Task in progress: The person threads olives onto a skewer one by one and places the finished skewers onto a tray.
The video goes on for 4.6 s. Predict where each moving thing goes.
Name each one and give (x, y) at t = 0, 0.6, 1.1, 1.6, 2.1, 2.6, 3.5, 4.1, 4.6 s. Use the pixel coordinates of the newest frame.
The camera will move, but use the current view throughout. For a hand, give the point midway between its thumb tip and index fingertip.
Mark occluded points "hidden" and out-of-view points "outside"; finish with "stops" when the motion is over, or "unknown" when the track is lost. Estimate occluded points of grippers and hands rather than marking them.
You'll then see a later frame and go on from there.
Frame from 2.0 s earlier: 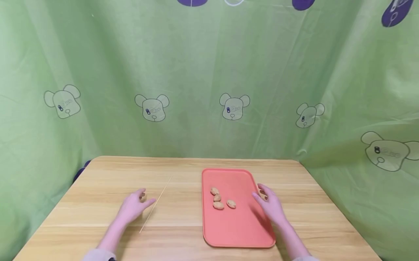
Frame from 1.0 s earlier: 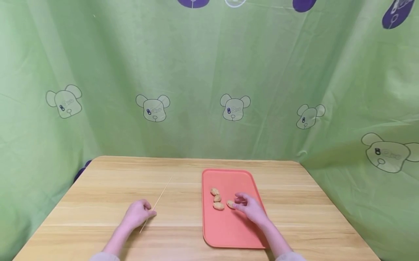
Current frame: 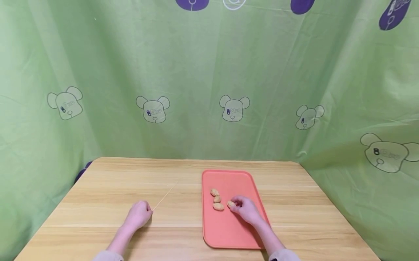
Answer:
thin wooden skewer: (158, 204) (160, 202) (166, 198) (175, 200) (183, 202) (187, 203) (188, 207) stops
tan olive: (231, 205) (234, 205) (236, 201) (235, 197) (229, 196) (225, 197) (224, 202) stops
left hand: (162, 211) (161, 209) (163, 208) (169, 208) (173, 206) (174, 208) (175, 209) stops
right hand: (240, 203) (242, 203) (245, 199) (244, 195) (238, 195) (236, 196) (234, 201) stops

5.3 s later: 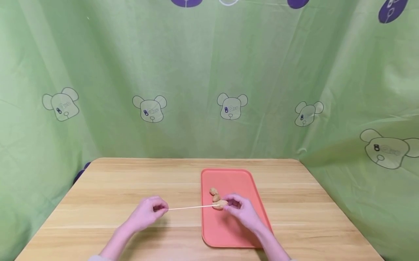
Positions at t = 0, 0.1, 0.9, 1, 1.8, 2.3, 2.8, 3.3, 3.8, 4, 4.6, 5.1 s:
thin wooden skewer: (191, 207) (191, 207) (189, 203) (189, 202) (191, 200) (193, 200) (194, 200) (196, 200) (198, 200) (199, 201) (201, 201) (204, 200)
tan olive: (223, 203) (223, 203) (228, 201) (228, 200) (229, 197) (226, 197) (224, 197) (222, 198) (221, 198) stops
left hand: (179, 209) (180, 208) (177, 203) (177, 202) (177, 200) (178, 201) (180, 201) (180, 200) (182, 201) (183, 201) (186, 201) (188, 199)
right hand: (233, 201) (233, 201) (239, 199) (239, 199) (240, 196) (237, 196) (236, 197) (234, 197) (233, 197) (232, 197) stops

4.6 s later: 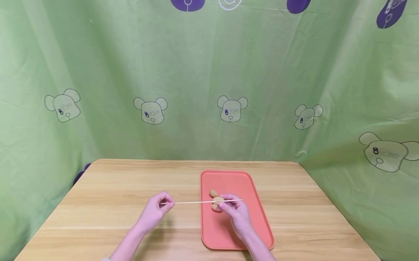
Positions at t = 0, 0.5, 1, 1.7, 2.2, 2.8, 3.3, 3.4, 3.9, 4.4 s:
thin wooden skewer: (201, 202) (204, 201) (206, 201) (207, 201) (209, 202) (211, 203) stops
tan olive: (218, 200) (218, 199) (216, 200) (213, 200) (211, 201) (209, 201) (208, 202) (207, 202) (205, 204) (204, 205)
left hand: (186, 202) (188, 201) (190, 201) (190, 201) (192, 201) (194, 202) (195, 202) (195, 203) stops
right hand: (230, 199) (229, 198) (228, 199) (225, 200) (223, 201) (221, 200) (220, 200) (219, 200) (216, 202) (216, 203)

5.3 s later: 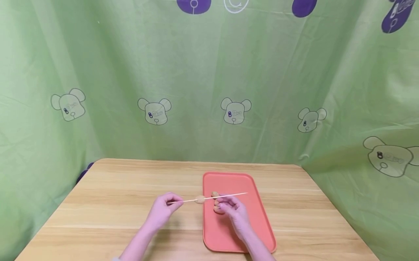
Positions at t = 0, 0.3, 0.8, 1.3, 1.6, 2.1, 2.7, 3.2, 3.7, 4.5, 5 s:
thin wooden skewer: (208, 198) (205, 196) (202, 197) (202, 198) (201, 198) (197, 198) (195, 199) (195, 201) stops
tan olive: (200, 199) (197, 197) (195, 198) (194, 200) (193, 200) (190, 200) (188, 201) (188, 203) stops
tan olive: (218, 210) (218, 210) (218, 210) (218, 209) (218, 209) (223, 203) (233, 199) (236, 196) (235, 196) (235, 199) (232, 199)
left hand: (194, 201) (191, 199) (189, 200) (189, 201) (187, 201) (184, 202) (181, 203) (182, 204) stops
right hand: (229, 200) (237, 197) (236, 201) (229, 208) (229, 206) (235, 201) (244, 196) (247, 194) (248, 194) (247, 196) (244, 196)

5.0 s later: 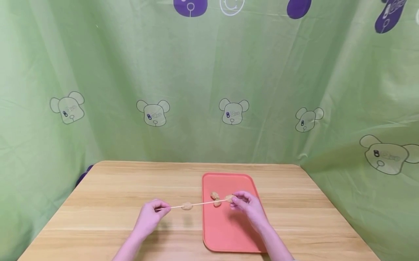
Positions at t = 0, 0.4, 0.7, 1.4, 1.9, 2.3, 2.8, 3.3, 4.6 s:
thin wooden skewer: (195, 204) (195, 203) (194, 202) (195, 203) (196, 203) (197, 203) (199, 204) (200, 204) (204, 205)
tan olive: (187, 206) (187, 205) (186, 204) (187, 204) (189, 205) (190, 205) (191, 206) (193, 205) (196, 207)
tan olive: (230, 198) (230, 196) (229, 195) (226, 197) (225, 198) (223, 198) (222, 199) (220, 199) (214, 202)
right hand: (243, 196) (242, 196) (241, 194) (237, 196) (237, 196) (235, 198) (234, 199) (233, 199) (226, 201)

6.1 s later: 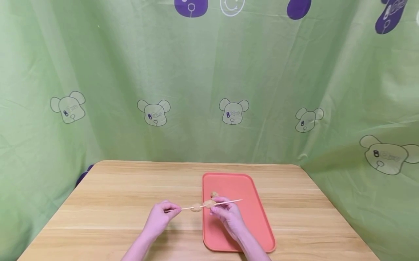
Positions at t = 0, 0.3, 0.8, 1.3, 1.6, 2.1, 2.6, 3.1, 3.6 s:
thin wooden skewer: (204, 206) (203, 206) (195, 201) (191, 201) (188, 201) stops
tan olive: (196, 207) (195, 207) (188, 204) (183, 203) stops
tan olive: (210, 204) (209, 204) (201, 200) (196, 200) (194, 200) stops
left hand: (192, 208) (191, 207) (183, 205) (179, 205) stops
right hand: (222, 203) (222, 203) (235, 199) (240, 196) (235, 196) (227, 198) (227, 199) (226, 202) (229, 202)

